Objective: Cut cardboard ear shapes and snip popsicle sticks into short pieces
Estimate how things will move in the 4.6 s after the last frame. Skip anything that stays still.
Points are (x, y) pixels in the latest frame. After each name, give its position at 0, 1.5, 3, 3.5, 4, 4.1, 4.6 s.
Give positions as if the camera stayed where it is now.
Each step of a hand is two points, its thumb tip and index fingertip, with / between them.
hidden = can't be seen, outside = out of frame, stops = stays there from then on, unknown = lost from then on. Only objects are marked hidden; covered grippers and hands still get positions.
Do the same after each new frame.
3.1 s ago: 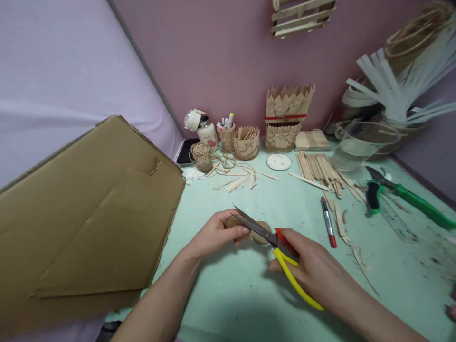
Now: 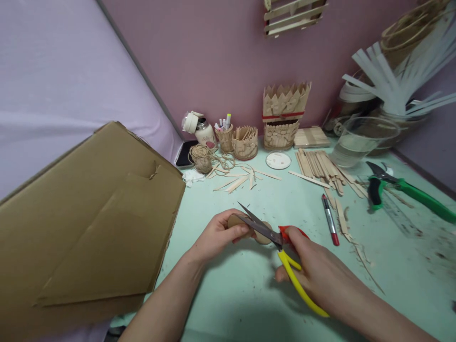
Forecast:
scissors with yellow and red handles: (279, 242) (284, 233) (293, 221) (296, 216) (292, 213) (291, 214) (283, 218)
brown cardboard disc: (238, 222) (238, 219) (247, 221) (252, 227) (264, 228) stops
left hand: (250, 227)/(248, 227) (245, 214)/(244, 216) (249, 216)/(251, 215) (254, 224)/(256, 217) (271, 237)/(268, 212) (270, 240)/(268, 213) (267, 237)/(266, 222)
right hand: (281, 265)/(285, 251) (277, 251)/(290, 248) (285, 236)/(300, 241) (284, 225)/(304, 232) (284, 225)/(305, 231) (285, 225)/(303, 230) (284, 236)/(283, 224)

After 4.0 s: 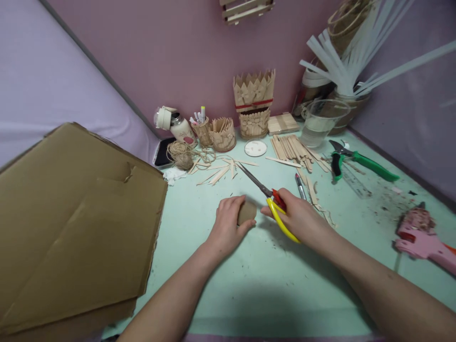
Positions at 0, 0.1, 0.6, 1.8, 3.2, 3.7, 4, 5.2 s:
scissors with yellow and red handles: (269, 195) (268, 195) (262, 201) (262, 202) (277, 192) (266, 198) (264, 203) (258, 217)
brown cardboard disc: (247, 213) (247, 212) (245, 214) (244, 212) (252, 211) (250, 228) (248, 221) (227, 208)
left hand: (253, 220)/(249, 198) (253, 223)/(249, 198) (250, 220)/(248, 207) (246, 218)/(247, 212) (255, 219)/(254, 215) (249, 237)/(247, 233) (245, 222)/(243, 219) (229, 209)/(229, 210)
right hand: (263, 206)/(281, 209) (264, 207)/(280, 208) (264, 216)/(262, 205) (262, 215)/(260, 204) (258, 207)/(271, 210) (254, 223)/(260, 214) (253, 227)/(261, 218) (253, 237)/(266, 222)

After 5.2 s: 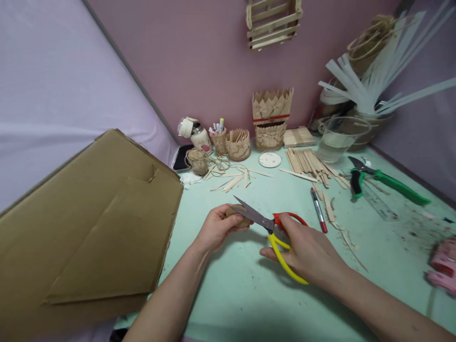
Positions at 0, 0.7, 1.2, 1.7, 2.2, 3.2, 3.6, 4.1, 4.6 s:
scissors with yellow and red handles: (271, 227) (275, 230) (273, 225) (281, 222) (276, 217) (273, 220) (281, 213) (294, 206) (295, 253)
brown cardboard disc: (242, 215) (239, 219) (239, 218) (250, 230) (258, 230) (257, 231) (255, 228) (258, 241) (267, 286)
brown cardboard disc: hidden hidden hidden hidden (258, 233) (258, 234) (255, 230) (261, 252) (271, 290)
left hand: (244, 216)/(244, 217) (246, 218)/(242, 220) (246, 219)/(245, 218) (257, 237)/(257, 235) (265, 236)/(265, 232) (266, 235)/(267, 232) (262, 233)/(263, 229) (264, 245)/(263, 239) (261, 289)/(264, 281)
right hand: (265, 246)/(279, 233) (271, 240)/(282, 239) (270, 241)/(281, 233) (264, 238)/(272, 229) (269, 233)/(274, 226) (272, 233)/(277, 228) (271, 227)/(279, 221) (272, 232)/(286, 224) (275, 294)/(277, 262)

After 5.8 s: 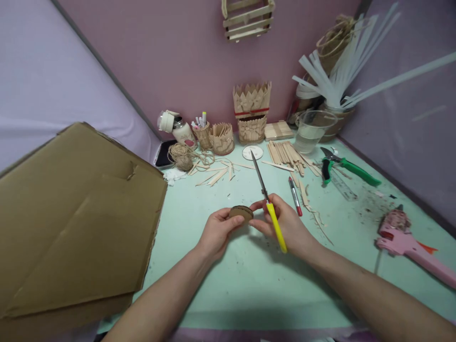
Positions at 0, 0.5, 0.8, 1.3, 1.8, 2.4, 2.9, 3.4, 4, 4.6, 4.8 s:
scissors with yellow and red handles: (268, 200) (263, 204) (259, 205) (251, 217) (253, 221) (254, 221) (253, 223) (254, 226) (251, 229) (254, 230) (259, 211)
brown cardboard disc: (242, 214) (243, 214) (232, 210) (224, 205) (225, 209) (222, 209) (225, 211) (222, 214) (220, 218) stops
left hand: (246, 217)/(246, 214) (250, 218)/(250, 211) (237, 209)/(238, 207) (227, 204)/(225, 207) (228, 205)/(223, 213) (227, 206)/(226, 206) (233, 214)/(231, 211) (230, 217)/(230, 217) (231, 227)/(234, 218) (229, 229)/(231, 225) (230, 227)/(231, 222)
right hand: (248, 221)/(259, 210) (249, 223)/(260, 214) (246, 225)/(259, 215) (245, 236)/(256, 219) (245, 237)/(259, 226) (255, 231)/(261, 230) (247, 248)/(258, 228) (257, 239)/(258, 235) (253, 247)/(257, 234) (255, 240)/(258, 237) (254, 225)/(266, 225)

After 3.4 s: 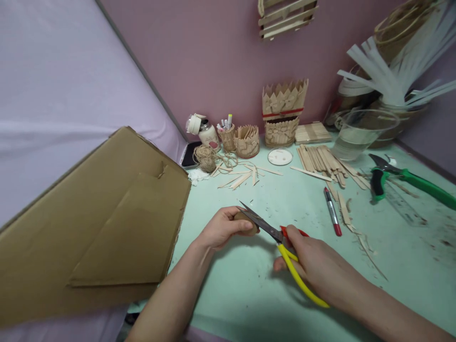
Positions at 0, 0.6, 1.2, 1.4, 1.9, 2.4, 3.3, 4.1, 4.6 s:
scissors with yellow and red handles: (280, 238) (276, 241) (280, 243) (287, 223) (294, 212) (303, 224) (304, 209) (296, 204) (295, 205)
brown cardboard disc: (246, 221) (243, 225) (243, 229) (244, 227) (244, 220) (263, 239) (264, 218) (264, 234) (266, 235)
left hand: (255, 226)/(254, 225) (256, 237)/(258, 227) (253, 239)/(255, 234) (254, 237)/(255, 231) (250, 216)/(250, 216) (262, 229)/(275, 225) (267, 223)/(264, 221) (260, 236)/(263, 224) (262, 248)/(276, 223)
right hand: (283, 253)/(285, 249) (278, 262)/(283, 248) (281, 255)/(285, 251) (280, 237)/(295, 239) (284, 237)/(286, 234) (276, 241)/(275, 225) (280, 221)/(286, 224) (296, 219)/(304, 217) (299, 220)/(304, 217)

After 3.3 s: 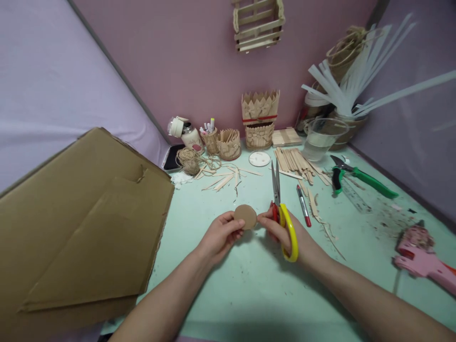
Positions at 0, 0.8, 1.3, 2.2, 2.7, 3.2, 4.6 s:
scissors with yellow and red handles: (279, 205) (274, 201) (274, 203) (273, 196) (267, 200) (262, 202) (233, 227)
brown cardboard disc: (245, 217) (247, 232) (248, 233) (246, 227) (245, 221) (235, 216) (205, 205)
left hand: (248, 221)/(246, 220) (243, 234)/(245, 223) (244, 245)/(256, 221) (247, 238)/(250, 216) (250, 234)/(246, 210) (246, 226)/(235, 204) (212, 202)/(210, 198)
right hand: (260, 218)/(265, 220) (275, 215)/(281, 213) (277, 216)/(281, 213) (278, 214)/(281, 202) (274, 215)/(274, 201) (263, 218)/(267, 211) (230, 241)/(237, 245)

